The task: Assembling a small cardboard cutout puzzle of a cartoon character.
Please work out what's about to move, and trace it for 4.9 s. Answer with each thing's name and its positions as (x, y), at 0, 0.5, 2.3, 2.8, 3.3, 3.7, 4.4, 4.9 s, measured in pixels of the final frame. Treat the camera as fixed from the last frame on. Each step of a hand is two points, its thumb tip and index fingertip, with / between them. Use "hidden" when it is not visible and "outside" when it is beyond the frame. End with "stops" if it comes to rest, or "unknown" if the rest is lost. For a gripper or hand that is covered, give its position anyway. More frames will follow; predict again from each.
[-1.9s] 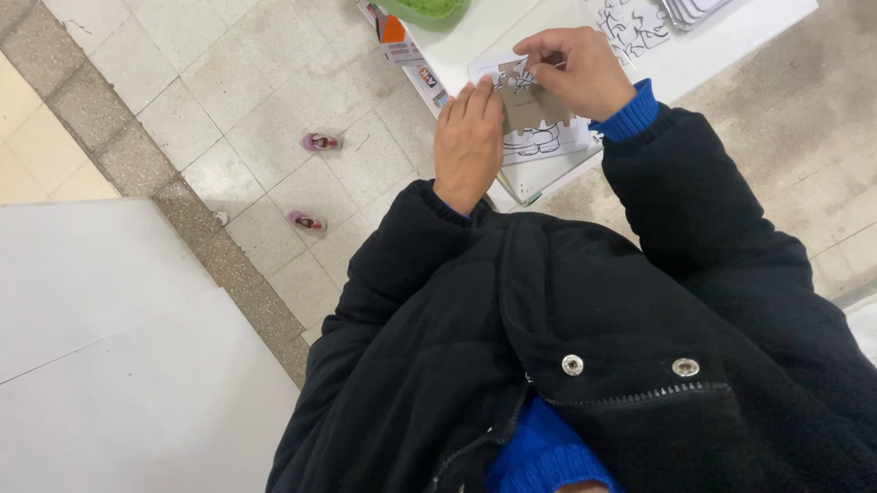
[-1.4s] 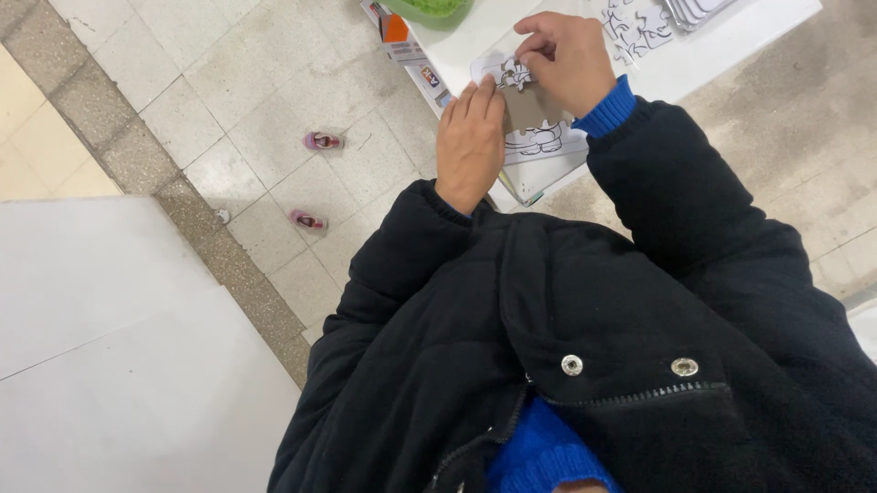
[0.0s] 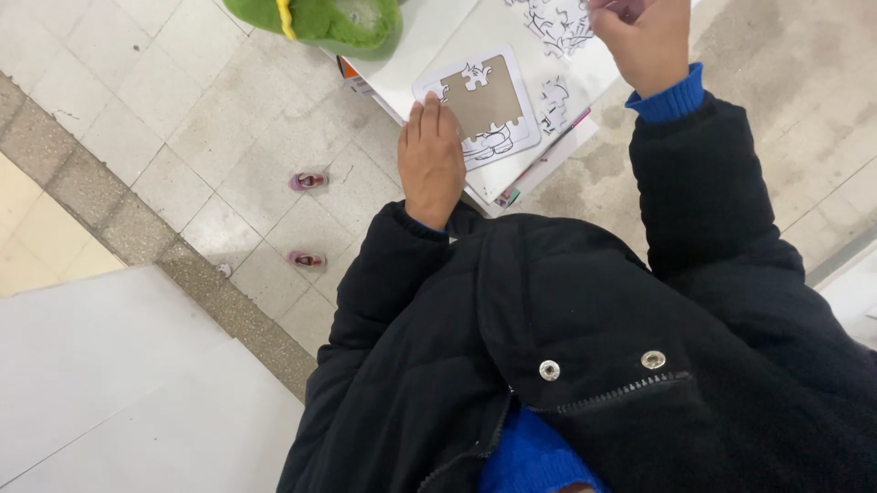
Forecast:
left hand: (452, 134)/(443, 103) (463, 135)/(448, 103) (482, 149)/(467, 115) (481, 151)/(465, 117) (479, 151)/(464, 117) (478, 152)/(462, 122) stops

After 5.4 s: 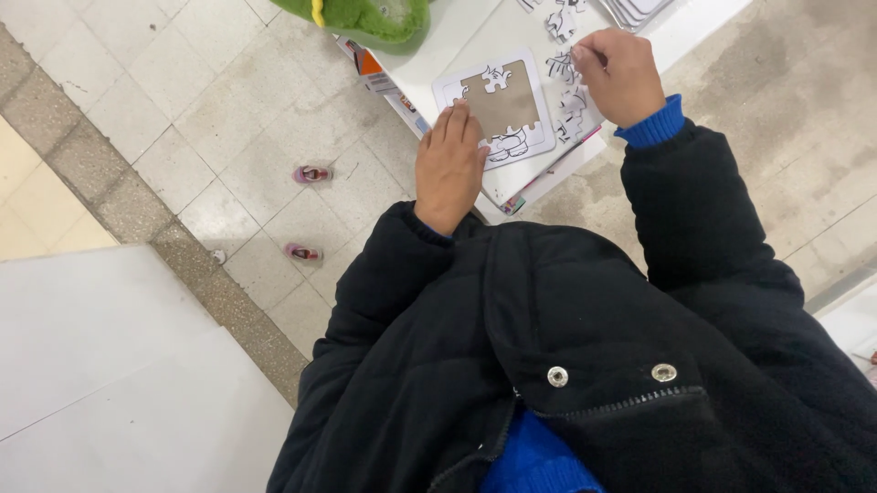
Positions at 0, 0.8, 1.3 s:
line-drawn jigsaw piece with brown back: (562, 66) (539, 86) (487, 127)
left hand: (485, 151)/(472, 115) (482, 143)/(479, 128) (480, 130)/(481, 116)
right hand: (576, 50)/(580, 52) (552, 67)/(549, 72) (514, 108)/(502, 92)

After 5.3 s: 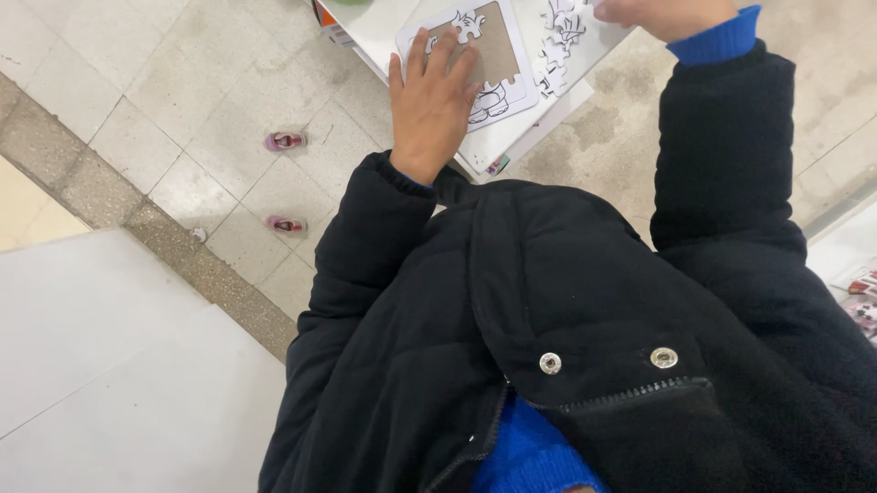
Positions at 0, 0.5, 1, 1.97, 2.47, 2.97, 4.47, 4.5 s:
white jigsaw piece with curved black lines: hidden hidden (520, 16) hidden hidden (485, 25) outside outside
left hand: (476, 86)/(471, 49) (476, 83)/(471, 46) (474, 83)/(461, 38) (475, 85)/(460, 34) (478, 87)/(463, 36) (479, 89)/(466, 37) (500, 109)/(485, 60) (500, 109)/(486, 61)
right hand: (599, 7)/(610, 0) (587, 12)/(596, 7) (528, 10)/(526, 10) unknown

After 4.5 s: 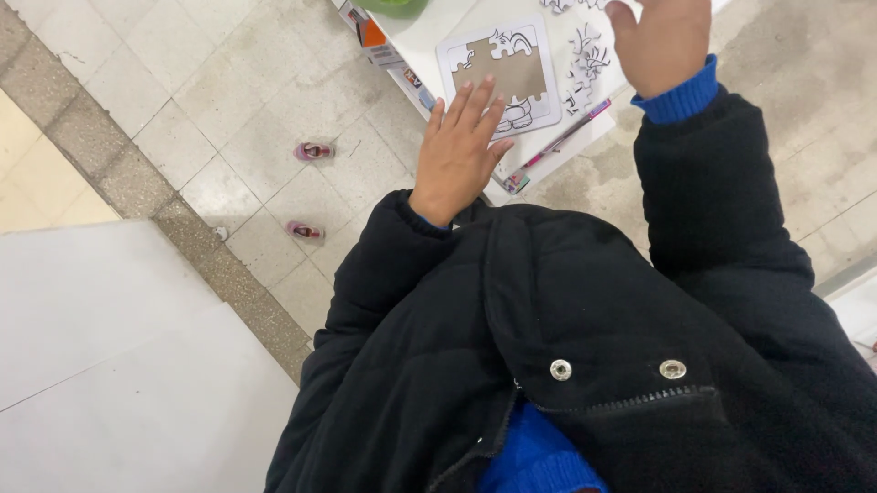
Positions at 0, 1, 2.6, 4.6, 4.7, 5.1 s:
left hand: (509, 142)/(500, 98) (507, 135)/(496, 100) (504, 139)/(494, 102) (475, 132)/(487, 100) (460, 130)/(483, 87) (491, 137)/(503, 100)

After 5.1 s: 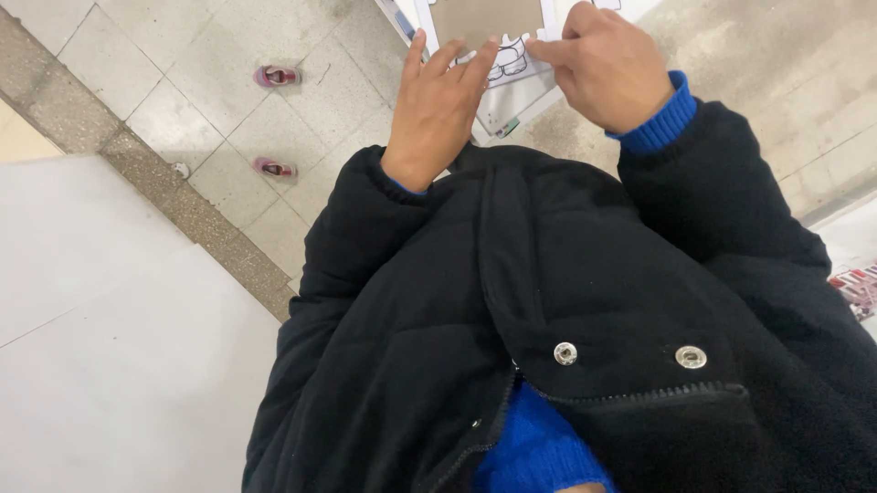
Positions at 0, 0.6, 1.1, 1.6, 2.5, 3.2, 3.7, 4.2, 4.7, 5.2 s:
left hand: (476, 84)/(491, 37) (473, 110)/(482, 46) (478, 107)/(481, 50) (479, 109)/(487, 58) (470, 43)/outside (468, 49)/outside (471, 48)/outside (471, 50)/outside stops
right hand: (555, 55)/(541, 43) (591, 36)/(619, 18) outside outside outside outside outside outside outside outside

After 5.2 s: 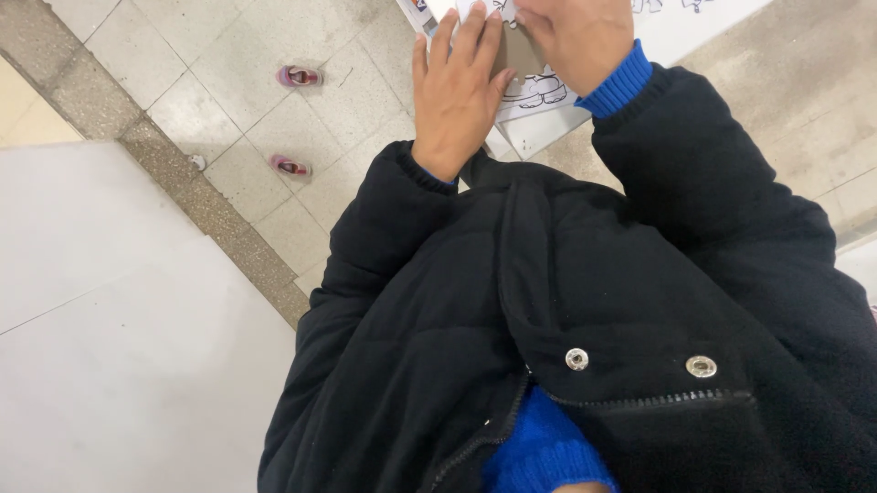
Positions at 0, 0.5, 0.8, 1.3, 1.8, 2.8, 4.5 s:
left hand: (509, 72)/(494, 13) (508, 68)/(499, 18) (507, 65)/(497, 15) (505, 69)/(498, 23) (503, 71)/(499, 22) (490, 37)/(482, 6) (491, 24)/outside
right hand: (530, 19)/(525, 6) (532, 34)/(523, 18) (539, 45)/(521, 20) (589, 25)/(576, 20) (566, 40)/(542, 20) (567, 49)/(539, 22) (561, 47)/(533, 22)

